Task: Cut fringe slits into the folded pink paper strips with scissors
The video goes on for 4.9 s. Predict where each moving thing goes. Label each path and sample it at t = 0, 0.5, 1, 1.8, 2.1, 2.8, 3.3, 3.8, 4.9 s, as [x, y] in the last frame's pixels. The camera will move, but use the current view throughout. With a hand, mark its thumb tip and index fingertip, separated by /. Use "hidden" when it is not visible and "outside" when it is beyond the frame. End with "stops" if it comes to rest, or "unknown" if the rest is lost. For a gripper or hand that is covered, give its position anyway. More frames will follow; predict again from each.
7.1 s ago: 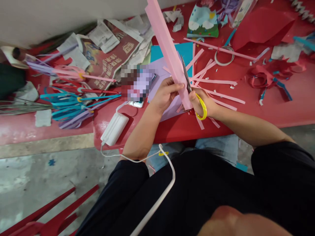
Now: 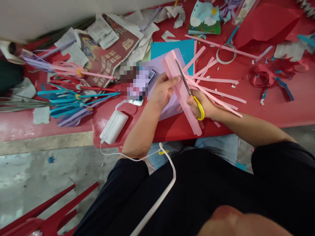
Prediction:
yellow-handled scissors: [191, 95] [191, 95] [190, 96] [197, 87] [198, 87] [199, 85] [198, 85] [198, 85] [195, 88]
folded pink paper strip: [184, 92] [181, 100] [186, 103] [190, 105] [191, 104] [188, 100] [187, 100] [188, 100] [181, 119]
smartphone: [142, 82] [142, 82] [142, 82] [142, 82] [146, 76] [141, 82] stops
left hand: [181, 74]/[179, 77] [171, 65]/[173, 71] [180, 69]/[178, 74] [145, 68]/[141, 65] [153, 77]/[149, 75] [142, 74]/[140, 74] [144, 78]/[138, 74] [144, 78]/[139, 73] [139, 79]/[138, 72]

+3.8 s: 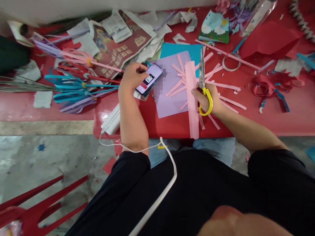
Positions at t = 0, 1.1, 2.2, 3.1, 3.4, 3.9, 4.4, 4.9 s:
yellow-handled scissors: [204, 87] [201, 89] hidden [226, 65] [225, 65] [224, 65] [221, 68] [232, 58]
folded pink paper strip: [192, 100] [184, 117] [183, 108] [197, 84] [197, 84] [196, 86] [194, 87] [202, 81]
smartphone: [149, 79] [148, 79] [149, 80] [149, 80] [147, 80] [147, 80] [150, 78] [142, 81]
left hand: [152, 75]/[147, 70] [146, 75]/[146, 69] [184, 85]/[185, 75] [140, 74]/[144, 77] [137, 79]/[143, 79] [137, 80]/[144, 81] [153, 65]/[147, 72] [205, 100]/[204, 100]

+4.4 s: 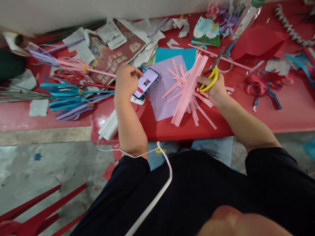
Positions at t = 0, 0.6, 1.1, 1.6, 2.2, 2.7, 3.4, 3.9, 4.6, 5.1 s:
yellow-handled scissors: [214, 71] [223, 61] [224, 60] [187, 97] [186, 101] [186, 100] [187, 102] [187, 100] stops
folded pink paper strip: [190, 90] [196, 84] [188, 62] [140, 45] [146, 43] [148, 43] [153, 44] [151, 46] [161, 47] [160, 49]
left hand: [148, 70]/[142, 77] [200, 102]/[199, 102] [188, 91]/[188, 89] [154, 56]/[156, 58] [169, 67]/[163, 51] [175, 74]/[172, 54] [177, 73]/[167, 58] [173, 72]/[165, 57] [178, 83]/[176, 69] [177, 85]/[177, 68]
right hand: [196, 72]/[204, 73] [202, 69]/[209, 65] [214, 53]/[211, 62] [186, 108]/[183, 103] [182, 110]/[181, 108] [179, 106]/[179, 106] [178, 107]/[181, 109] [177, 104]/[183, 107] [181, 109]/[183, 107] [180, 103]/[184, 107]

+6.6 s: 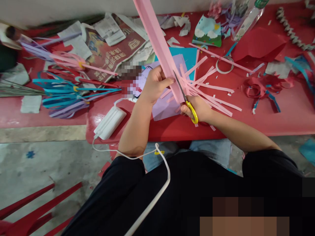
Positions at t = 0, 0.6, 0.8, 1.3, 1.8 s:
folded pink paper strip: [161, 49] [162, 52] [162, 50] [164, 50] [169, 53]
left hand: [175, 78]/[172, 73] [177, 82]/[175, 78] [177, 81]/[175, 77] [177, 82]/[174, 78] [180, 83]/[175, 68]
right hand: [179, 108]/[180, 110] [179, 111]/[181, 110] [180, 115]/[182, 110] [182, 110]/[181, 110] [184, 108]/[180, 110]

